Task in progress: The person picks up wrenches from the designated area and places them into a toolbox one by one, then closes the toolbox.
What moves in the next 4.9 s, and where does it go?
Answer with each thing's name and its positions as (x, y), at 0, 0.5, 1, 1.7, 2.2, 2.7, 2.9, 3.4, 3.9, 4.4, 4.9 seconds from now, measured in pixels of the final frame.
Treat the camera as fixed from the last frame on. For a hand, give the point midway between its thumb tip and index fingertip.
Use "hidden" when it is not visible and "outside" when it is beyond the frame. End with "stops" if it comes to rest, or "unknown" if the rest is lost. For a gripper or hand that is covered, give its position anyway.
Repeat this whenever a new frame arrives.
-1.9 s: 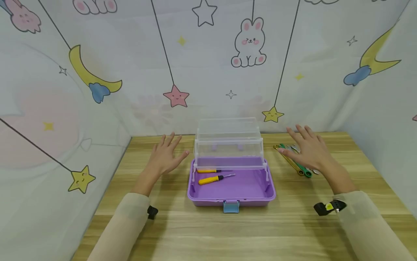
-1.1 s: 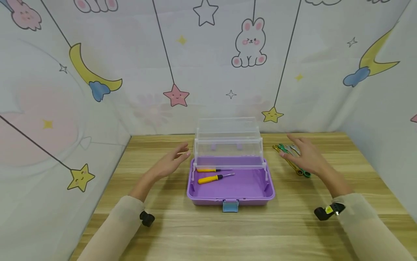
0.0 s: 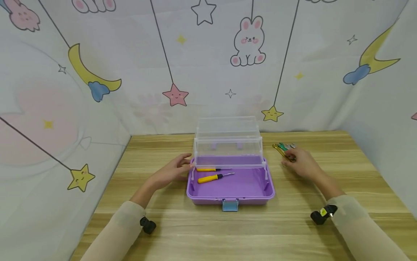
gold wrench: (285, 155) (279, 158) (278, 158) (279, 158) (284, 150) (279, 143) (273, 143) (254, 145) (241, 148) (231, 154) (230, 156)
right hand: (278, 157) (276, 159) (275, 160) (275, 160) (281, 152) (276, 146) (270, 147) (253, 149) (240, 151) (231, 155) (229, 158)

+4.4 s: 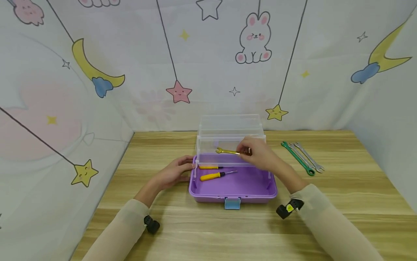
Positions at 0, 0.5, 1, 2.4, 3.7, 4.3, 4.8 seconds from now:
right hand: (235, 154) (232, 157) (232, 157) (254, 146) (287, 146) (286, 152) (287, 155)

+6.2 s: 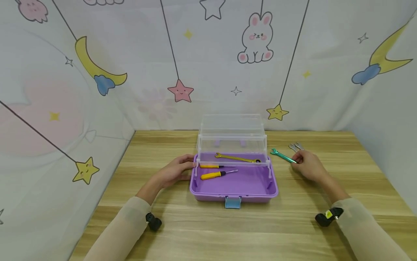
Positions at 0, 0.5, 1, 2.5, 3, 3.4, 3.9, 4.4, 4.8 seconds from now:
green wrench: (290, 160) (290, 160) (288, 155) (285, 141) (266, 142) (251, 146) (239, 148) (231, 152) (229, 153)
right hand: (287, 161) (287, 162) (288, 159) (284, 145) (268, 146) (253, 149) (241, 151) (233, 154) (231, 155)

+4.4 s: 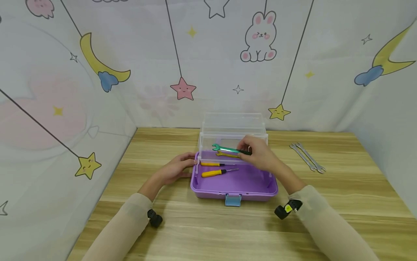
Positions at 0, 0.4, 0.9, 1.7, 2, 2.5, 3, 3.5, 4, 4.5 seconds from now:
green wrench: (232, 150) (231, 151) (231, 152) (231, 152) (231, 153) (235, 159) stops
right hand: (234, 153) (233, 154) (233, 155) (233, 155) (233, 155) (233, 155) (234, 153) (251, 152) (266, 152) (278, 151)

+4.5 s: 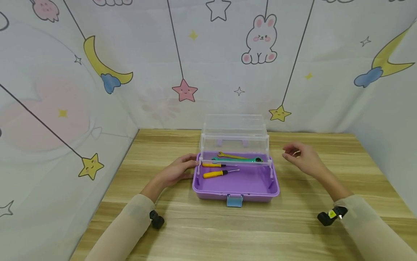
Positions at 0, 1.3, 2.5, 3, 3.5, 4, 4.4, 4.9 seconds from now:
silver wrench: (304, 158) (304, 158) (295, 160) (295, 159) stops
right hand: (279, 152) (297, 157) (290, 161) stops

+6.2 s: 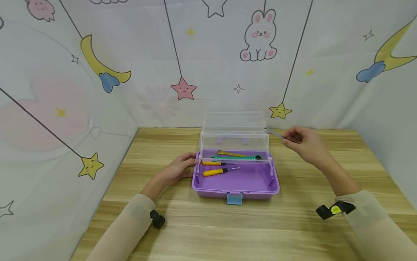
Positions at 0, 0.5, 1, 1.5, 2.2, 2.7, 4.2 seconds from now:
silver wrench: (282, 136) (266, 138) (250, 139) (239, 140) (233, 147) (231, 152) (230, 153)
right hand: (278, 139) (262, 140) (248, 141) (237, 143) (231, 149) stops

